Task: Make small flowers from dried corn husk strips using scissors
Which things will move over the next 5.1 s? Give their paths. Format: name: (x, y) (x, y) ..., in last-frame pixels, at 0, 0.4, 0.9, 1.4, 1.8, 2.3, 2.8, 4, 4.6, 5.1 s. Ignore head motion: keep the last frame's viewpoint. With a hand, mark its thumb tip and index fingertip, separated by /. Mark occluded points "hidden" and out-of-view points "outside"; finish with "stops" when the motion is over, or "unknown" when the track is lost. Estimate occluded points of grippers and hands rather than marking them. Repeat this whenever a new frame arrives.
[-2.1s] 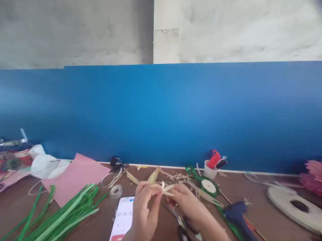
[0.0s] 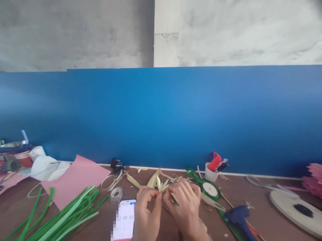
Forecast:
left hand: (158, 194)/(161, 201) (157, 186)/(157, 191) (160, 189)/(161, 190) (163, 192)/(164, 191) (162, 193)/(165, 194) (156, 196)/(159, 197) (157, 196)/(160, 197) (159, 196)/(160, 195) (160, 196)/(161, 197) (161, 196)/(160, 198)
right hand: (171, 187)/(169, 196) (173, 185)/(169, 181) (172, 186)/(172, 191) (170, 188)/(168, 194) (170, 188)/(167, 192) (176, 199)/(173, 202) (171, 199)/(166, 204) (169, 197)/(166, 199) stops

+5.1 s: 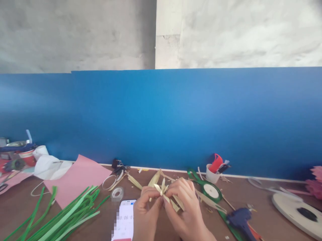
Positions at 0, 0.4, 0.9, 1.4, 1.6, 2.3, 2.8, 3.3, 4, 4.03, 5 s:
small corn husk flower: (162, 191) (163, 193) (163, 193) (161, 193) (160, 191) (169, 200) (173, 208) (172, 213) (176, 230) stops
left hand: (162, 197)/(161, 199) (161, 197)/(161, 199) (161, 195)/(163, 198) (161, 196)/(161, 198) (160, 195)/(160, 197) (168, 200)/(168, 207) (175, 210)/(172, 215) (171, 214)/(170, 216) (176, 234)/(182, 240) (175, 234)/(180, 239) outside/(175, 235)
right hand: (170, 197)/(168, 201) (170, 198)/(168, 200) (176, 196)/(167, 199) (171, 194)/(168, 198) (171, 194)/(166, 196) (170, 194)/(171, 199) (171, 199)/(175, 209) (176, 208)/(172, 200) (175, 214)/(176, 223) (175, 213)/(175, 222) (181, 224)/(174, 231)

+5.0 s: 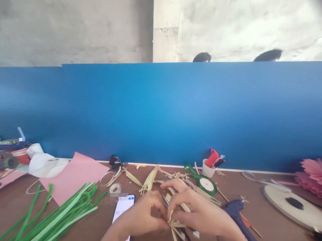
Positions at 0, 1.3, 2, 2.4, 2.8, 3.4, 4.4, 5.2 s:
small corn husk flower: (172, 223) (163, 199) (166, 201) (168, 194) (164, 187) (165, 188) (165, 187) (159, 186)
left hand: (170, 234)/(171, 227) (166, 208)/(161, 204) (167, 211)/(160, 206) (165, 197)/(163, 201) (157, 189)/(161, 193) (157, 189)/(162, 193) (159, 192)/(164, 196) (159, 188)/(159, 194)
right hand: (176, 217)/(169, 223) (165, 207)/(164, 198) (163, 212)/(167, 206) (172, 193)/(172, 186) (173, 190)/(174, 194) (171, 189)/(167, 195) (170, 190)/(166, 195) (177, 175)/(178, 189)

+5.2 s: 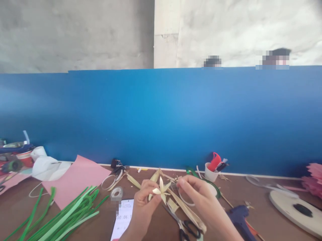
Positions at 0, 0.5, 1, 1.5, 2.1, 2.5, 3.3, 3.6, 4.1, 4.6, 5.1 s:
small corn husk flower: (162, 190) (158, 189) (151, 180) (155, 178) (160, 183) (162, 183) (164, 185) (164, 184) (164, 186) (161, 181) (170, 199)
thin white tape roll: (187, 196) (187, 196) (187, 196) (177, 183) (168, 214) (167, 203) (170, 204) (170, 202) (171, 204) (172, 207) (169, 223)
left hand: (161, 193)/(161, 199) (157, 192)/(158, 199) (153, 183)/(151, 187) (157, 184)/(157, 187) (163, 188)/(161, 191) (161, 188)/(161, 191) (163, 191)/(165, 196) (164, 191)/(165, 196) (161, 192)/(163, 199) (160, 187)/(160, 194) (163, 199)/(163, 204)
right hand: (179, 179)/(181, 194) (160, 204)/(161, 216) (199, 186)/(199, 194) (186, 195)/(183, 199) (164, 191)/(163, 195) (167, 191)/(171, 204) (166, 189)/(171, 204) (165, 188)/(170, 203) (166, 191)/(171, 206) (168, 188)/(165, 181) (174, 200)/(168, 204)

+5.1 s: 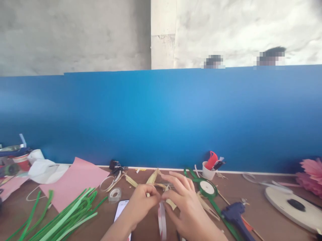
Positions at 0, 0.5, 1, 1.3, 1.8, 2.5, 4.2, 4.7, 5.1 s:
small corn husk flower: (167, 198) (165, 194) hidden hidden hidden (149, 189) (154, 170) (155, 172) (156, 170)
thin white tape roll: (162, 220) (166, 220) (164, 221) (164, 218) (163, 220) (159, 201) (157, 185) (161, 200) (164, 192)
black-handled scissors: (177, 223) (177, 223) (177, 223) (177, 223) (177, 223) (177, 223) hidden hidden (163, 206)
left hand: (160, 198)/(160, 203) (159, 199)/(162, 203) (161, 196)/(160, 206) (157, 191)/(163, 190) (158, 190)/(161, 200) (152, 181)/(155, 188) (153, 175)/(155, 181) (156, 179)/(159, 185) (158, 178)/(160, 183)
right hand: (171, 199)/(164, 203) (165, 196)/(163, 202) (164, 194)/(160, 198) (165, 190)/(162, 194) (168, 191)/(167, 198) (187, 177)/(179, 175) unknown

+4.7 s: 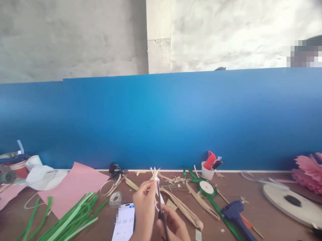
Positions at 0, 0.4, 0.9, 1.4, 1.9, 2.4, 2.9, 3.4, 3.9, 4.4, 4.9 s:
small corn husk flower: (154, 174) (156, 172) (157, 171) (155, 170) (159, 176) (153, 176) (156, 177) (167, 188) (164, 185) (161, 185) (162, 188)
thin white tape roll: (160, 200) (163, 192) (163, 191) (159, 194) (152, 200) (172, 214) (169, 226) stops
black-handled scissors: hidden (164, 208) (167, 205) (168, 212) (173, 235) (171, 232) hidden hidden hidden hidden hidden
left hand: (156, 181)/(159, 187) (157, 180)/(160, 185) (160, 180)/(163, 185) (155, 178)/(158, 181) (158, 180)/(158, 188) (153, 180)/(154, 186) (156, 183)/(159, 189) (164, 191)/(167, 204) (163, 190)/(162, 203) (159, 193)/(161, 197) (156, 194)/(162, 199)

